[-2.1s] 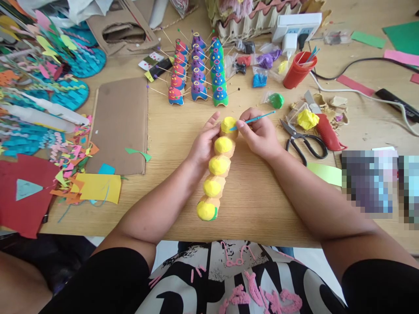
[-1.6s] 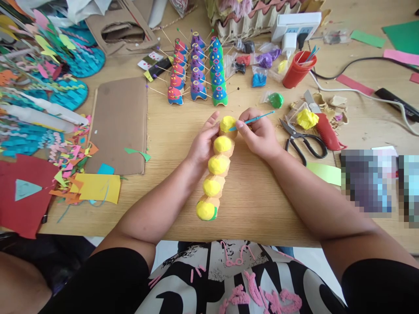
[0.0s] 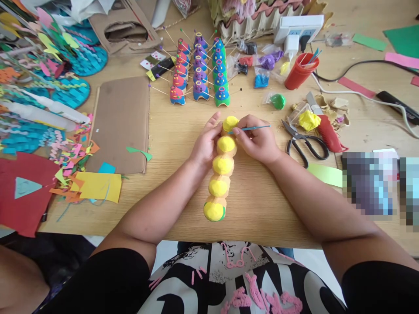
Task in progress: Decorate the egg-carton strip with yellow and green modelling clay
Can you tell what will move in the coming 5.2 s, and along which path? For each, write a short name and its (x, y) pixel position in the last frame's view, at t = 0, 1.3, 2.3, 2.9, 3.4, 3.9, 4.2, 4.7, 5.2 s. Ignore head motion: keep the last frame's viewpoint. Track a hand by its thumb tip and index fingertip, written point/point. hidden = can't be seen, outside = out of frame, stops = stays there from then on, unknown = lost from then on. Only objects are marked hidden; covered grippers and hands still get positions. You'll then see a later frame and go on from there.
egg-carton strip with yellow clay: (223, 166) (221, 168) (220, 170) (215, 172) stops
blue modelling tool: (249, 129) (257, 115) (259, 114) stops
left hand: (221, 116)/(216, 109) (223, 119)/(220, 108) (226, 119)/(222, 109) (229, 119)/(226, 112) (231, 121)/(230, 112) stops
right hand: (229, 132)/(236, 135) (244, 115)/(247, 122) (244, 113)/(250, 121) (244, 119)/(249, 121) (250, 112)/(251, 120) (245, 115)/(247, 122) stops

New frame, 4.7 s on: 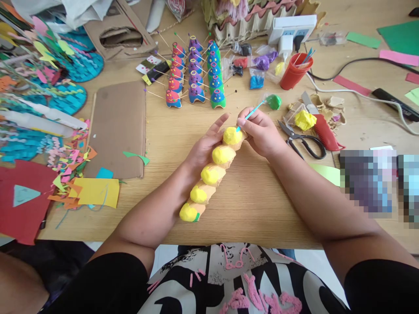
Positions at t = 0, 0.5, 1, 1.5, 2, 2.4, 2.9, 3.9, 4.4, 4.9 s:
blue modelling tool: (251, 113) (252, 113) (253, 115) (250, 116) (250, 120) (249, 121) (250, 122) (253, 115) (251, 118) (254, 115)
left hand: (226, 124)/(225, 116) (227, 126)/(227, 115) (223, 121)/(222, 113) (220, 120)/(217, 112) (219, 118)/(217, 110) (219, 122)/(216, 110) (218, 119)/(215, 112) (219, 121)/(220, 113) (220, 122)/(222, 114) (223, 125)/(224, 116)
right hand: (236, 117)/(242, 123) (238, 115)/(243, 122) (238, 118)/(244, 121) (235, 122)/(240, 123) (233, 123)/(239, 127) (229, 127)/(238, 128) (227, 124)/(239, 127) (236, 124)/(242, 124) (234, 124)/(241, 126) (238, 118)/(244, 124)

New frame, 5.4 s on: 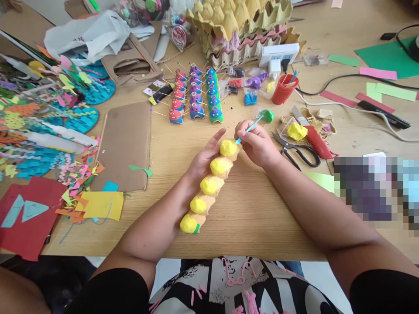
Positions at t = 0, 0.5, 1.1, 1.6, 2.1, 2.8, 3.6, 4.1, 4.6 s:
egg-carton strip with yellow clay: (212, 185) (212, 187) (212, 186) (212, 186) (212, 186) (215, 184) (218, 185) (220, 183) (221, 183)
right hand: (236, 131)/(242, 137) (232, 135)/(239, 138) (233, 133)/(240, 137) (233, 132)/(240, 136) (233, 130)/(242, 136) (249, 108)/(242, 121) (234, 127)/(243, 123) (230, 135)/(237, 132) (231, 134)/(235, 133)

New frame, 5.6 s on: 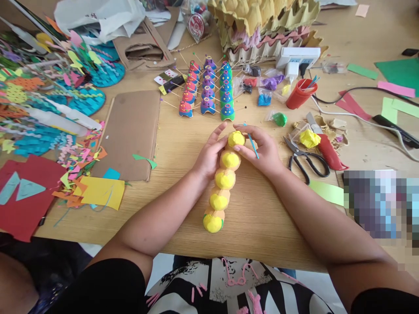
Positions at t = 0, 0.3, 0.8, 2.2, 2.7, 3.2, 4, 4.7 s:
egg-carton strip with yellow clay: (225, 179) (225, 178) (226, 180) (225, 189) stops
left hand: (228, 136)/(227, 120) (229, 137)/(227, 121) (231, 137)/(227, 121) (239, 140)/(235, 126) (237, 140)/(236, 125) (241, 141)/(235, 124) (242, 143)/(235, 124) (239, 138)/(237, 127)
right hand: (232, 148)/(234, 132) (232, 148)/(234, 136) (232, 148)/(230, 138) (241, 141)/(248, 142) (241, 137)/(248, 140) (242, 143)/(250, 141) stops

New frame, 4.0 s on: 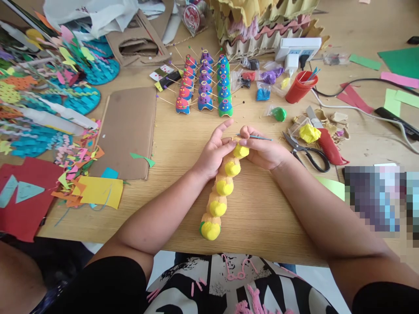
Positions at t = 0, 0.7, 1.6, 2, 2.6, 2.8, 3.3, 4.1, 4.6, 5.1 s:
egg-carton strip with yellow clay: (225, 186) (222, 186) (223, 183) (224, 185) (223, 182) (226, 179) (231, 177) (234, 181) stops
blue modelling tool: (256, 137) (255, 136) (256, 137) (257, 137) (250, 125) (258, 121) (273, 119) (259, 129) stops
left hand: (240, 139)/(233, 119) (237, 134)/(234, 123) (236, 134)/(233, 122) (238, 137)/(233, 121) (232, 130)/(230, 120) (233, 137)/(230, 120) (240, 143)/(231, 120) stops
right hand: (238, 141)/(248, 138) (239, 137)/(247, 136) (239, 133)/(245, 135) (238, 140)/(248, 137) (253, 107)/(248, 125) (253, 113)/(257, 119) (258, 109)/(265, 120) (238, 128)/(250, 134) stops

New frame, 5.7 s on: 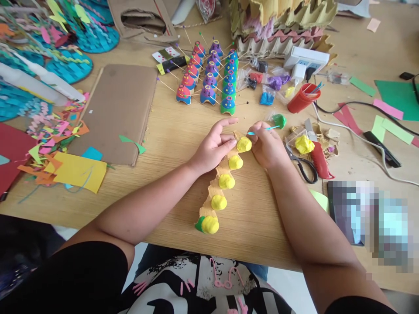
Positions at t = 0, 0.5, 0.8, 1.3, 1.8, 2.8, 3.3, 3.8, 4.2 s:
egg-carton strip with yellow clay: (224, 181) (220, 172) (220, 170) (222, 170) (223, 168) (220, 171) stops
blue modelling tool: (264, 130) (255, 131) (261, 129) (254, 124) (258, 120) stops
left hand: (240, 142)/(237, 120) (231, 129)/(229, 111) (229, 127)/(229, 112) (230, 123)/(238, 131) (236, 121)/(242, 123) (236, 122)/(229, 126) (236, 123)/(229, 127) stops
right hand: (251, 122)/(256, 133) (256, 121)/(255, 128) (259, 119)/(257, 127) (252, 110)/(254, 122) (250, 108)/(250, 120) (238, 115)/(249, 128) (242, 113)/(250, 126) (236, 119)/(248, 129) (240, 116)/(249, 127)

